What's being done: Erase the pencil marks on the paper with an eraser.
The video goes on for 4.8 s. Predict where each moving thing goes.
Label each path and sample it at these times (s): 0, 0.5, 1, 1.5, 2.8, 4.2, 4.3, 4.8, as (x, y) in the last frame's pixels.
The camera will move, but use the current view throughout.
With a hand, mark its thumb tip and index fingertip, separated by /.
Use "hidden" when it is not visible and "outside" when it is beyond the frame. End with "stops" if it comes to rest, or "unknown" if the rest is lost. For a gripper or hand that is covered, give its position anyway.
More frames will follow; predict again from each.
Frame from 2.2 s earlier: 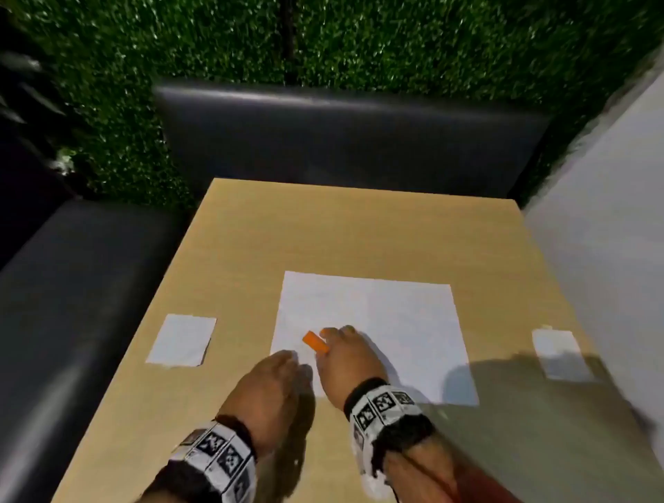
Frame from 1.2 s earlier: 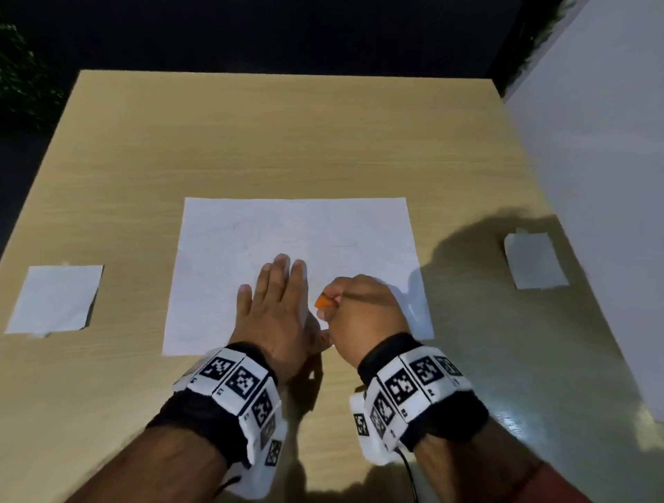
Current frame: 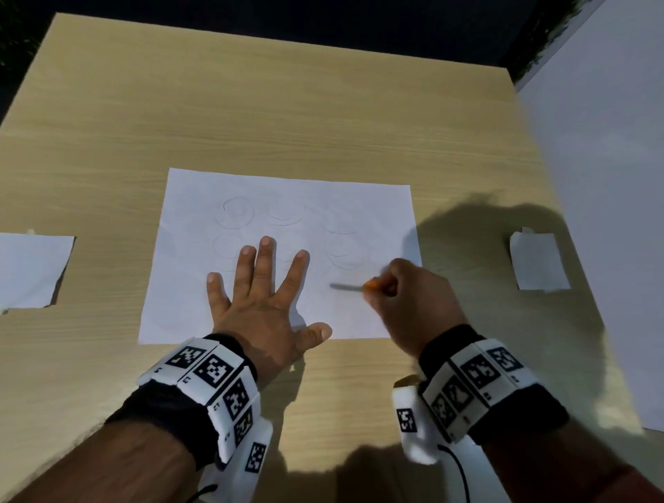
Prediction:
orange eraser: (371, 285) (395, 280) (345, 296) (319, 305) (323, 296) (369, 260) (368, 257) (353, 257)
left hand: (331, 325)/(304, 252) (332, 325)/(302, 251) (333, 340)/(303, 264) (333, 345)/(299, 270) (331, 342)/(297, 269) (332, 341)/(283, 266) stops
right hand: (366, 279)/(374, 287) (389, 275)/(399, 281) (339, 292)/(353, 301) (314, 303)/(326, 306) (318, 295)/(329, 297) (364, 256)/(376, 267) (365, 252)/(377, 262) (347, 254)/(360, 263)

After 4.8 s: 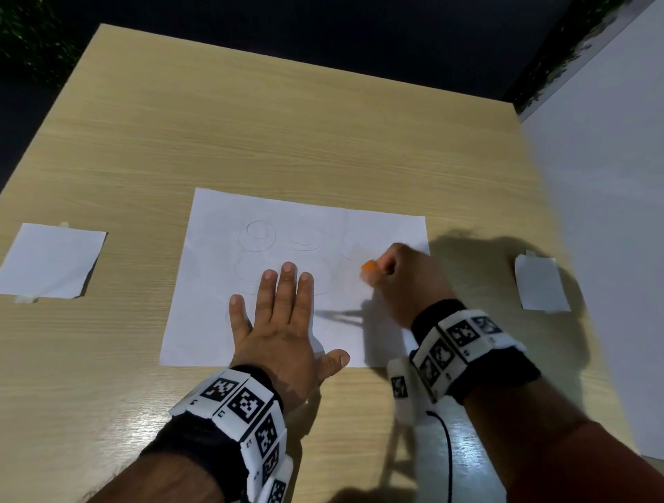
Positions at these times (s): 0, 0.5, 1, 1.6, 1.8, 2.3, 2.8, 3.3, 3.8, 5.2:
orange eraser: (369, 268) (355, 305) (350, 331) (404, 317) (358, 346) (343, 285) (364, 250) (374, 241) (370, 242) (348, 233)
left hand: (348, 346)/(304, 271) (348, 346)/(302, 271) (350, 345)/(304, 270) (351, 347)/(304, 269) (353, 348)/(305, 269) (351, 347)/(304, 269) (348, 346)/(306, 269) (348, 345)/(305, 268) (348, 343)/(305, 286) (344, 351)/(301, 289)
right hand: (364, 265)/(376, 274) (353, 299)/(364, 307) (345, 328)/(359, 335) (396, 311)/(409, 318) (352, 347)/(367, 360) (337, 284)/(347, 284) (362, 247)/(374, 256) (370, 238)/(380, 246) (365, 242)/(375, 248) (344, 229)/(356, 233)

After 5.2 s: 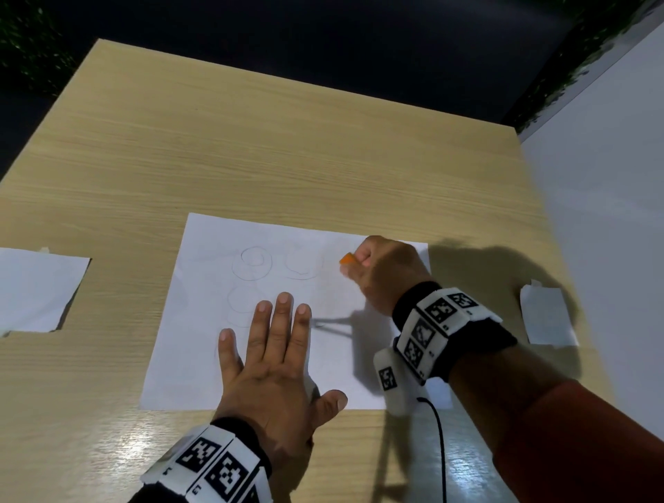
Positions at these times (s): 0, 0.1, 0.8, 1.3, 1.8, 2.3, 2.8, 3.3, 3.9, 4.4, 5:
orange eraser: (348, 260) (368, 247) (347, 268) (377, 272) (392, 269) (366, 328) (292, 371) (313, 365) (367, 349) (353, 339) (288, 356)
left hand: (341, 389)/(297, 319) (341, 393)/(297, 320) (341, 394)/(299, 318) (340, 397)/(299, 319) (339, 399)/(297, 323) (319, 376)/(271, 290) (287, 388)/(251, 306) stops
right hand: (344, 257)/(356, 260) (367, 241)/(377, 247) (343, 264)/(354, 274) (373, 268)/(383, 279) (392, 264)/(399, 275) (361, 320)/(368, 323) (290, 368)/(293, 377) (307, 361)/(321, 381) (363, 338)/(364, 339) (341, 337)/(350, 342) (286, 351)/(303, 353)

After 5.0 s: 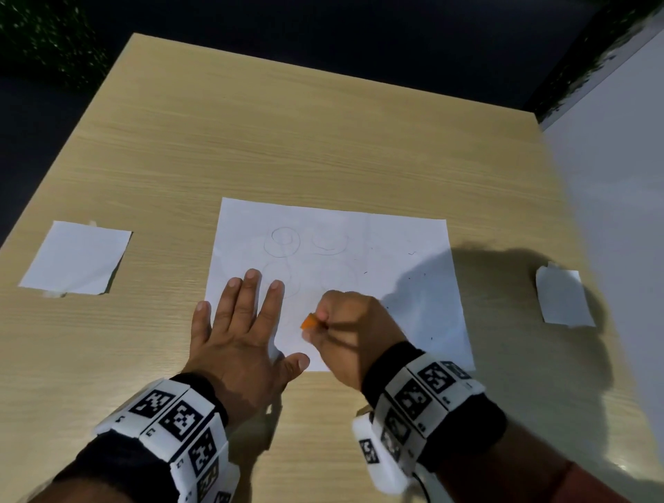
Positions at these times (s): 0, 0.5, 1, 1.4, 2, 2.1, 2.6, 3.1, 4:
orange eraser: (310, 323) (327, 312) (351, 291) (355, 284) (325, 295) (290, 325) (326, 291) (358, 273) (375, 264)
left hand: (308, 352)/(276, 277) (307, 351)/(275, 276) (306, 351)/(274, 277) (305, 350)/(274, 276) (308, 351)/(274, 277) (312, 350)/(274, 276) (308, 350)/(274, 276) (307, 349)/(275, 274) (300, 303)/(272, 249)
right hand: (309, 318)/(324, 321) (324, 313)/(329, 322) (352, 294)/(350, 307) (355, 276)/(361, 283) (317, 309)/(327, 311) (293, 322)/(302, 326) (323, 285)/(335, 303) (356, 266)/(369, 272) (376, 260)/(385, 265)

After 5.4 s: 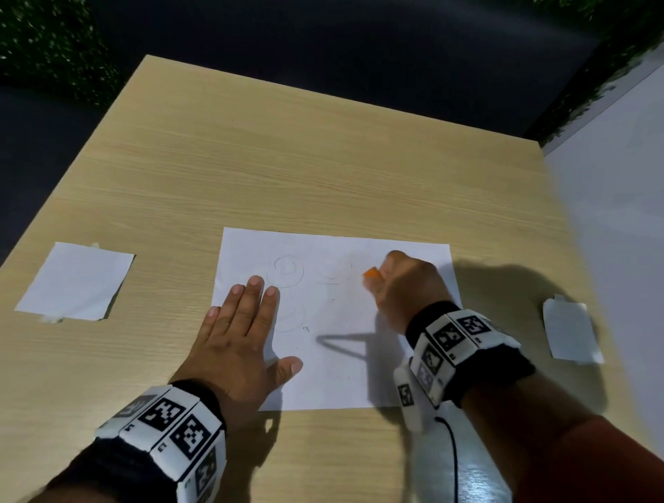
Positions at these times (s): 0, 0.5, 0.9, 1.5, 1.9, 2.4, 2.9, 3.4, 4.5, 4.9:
orange eraser: (371, 275) (391, 293) (391, 304) (330, 347) (394, 344) (375, 370) (373, 307) (342, 327) (347, 290) (373, 284)
large white paper sheet with pencil marks: (339, 315) (339, 315) (339, 315) (339, 315) (339, 315) (352, 373) stops
left hand: (297, 355)/(271, 282) (298, 356)/(270, 282) (298, 356)/(272, 282) (299, 360)/(272, 282) (305, 372)/(271, 283) (316, 373)/(289, 290) (321, 385)/(289, 295) (318, 384)/(290, 295) (309, 387)/(290, 295) (311, 387)/(291, 297)
right hand: (371, 267)/(382, 274) (391, 282)/(398, 293) (392, 291)/(400, 301) (325, 343)/(339, 358) (389, 336)/(399, 340) (362, 365)/(374, 370) (371, 300)/(383, 313) (341, 322)/(353, 327) (343, 282)/(355, 287) (374, 277)/(383, 286)

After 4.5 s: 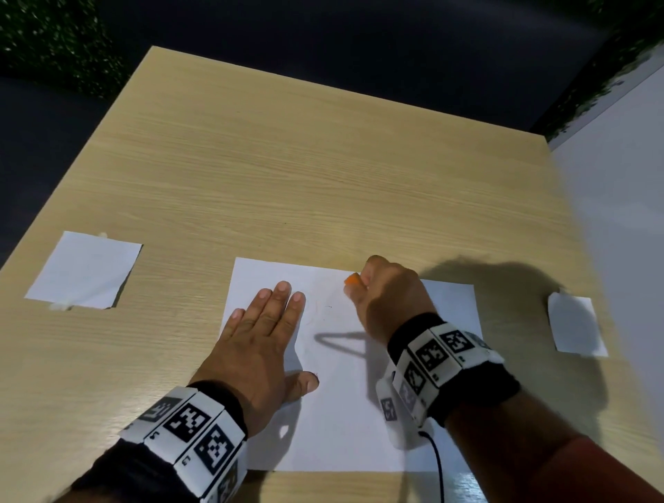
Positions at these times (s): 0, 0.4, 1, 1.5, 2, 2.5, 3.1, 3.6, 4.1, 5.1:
orange eraser: (353, 281) (379, 275) (334, 325) (378, 307) (369, 293) (400, 323) (356, 348) (349, 362) (319, 362) (338, 352)
large white paper sheet with pencil marks: (355, 364) (355, 364) (355, 364) (355, 364) (355, 364) (356, 356) (377, 343) (375, 343) (375, 343) (379, 328)
left hand: (317, 374)/(296, 286) (318, 375)/(297, 287) (326, 373)/(300, 287) (320, 375)/(298, 287) (319, 368)/(297, 288) (327, 364)/(295, 285) (301, 391)/(264, 299) (302, 433)/(270, 314) (298, 431)/(271, 313) (304, 457)/(277, 310)
right hand: (349, 273)/(361, 278) (380, 268)/(388, 278) (331, 318)/(347, 326) (372, 299)/(384, 313) (374, 282)/(383, 293) (397, 313)/(411, 329) (344, 343)/(361, 352) (341, 355)/(356, 367) (312, 362)/(325, 377) (335, 346)/(359, 365)

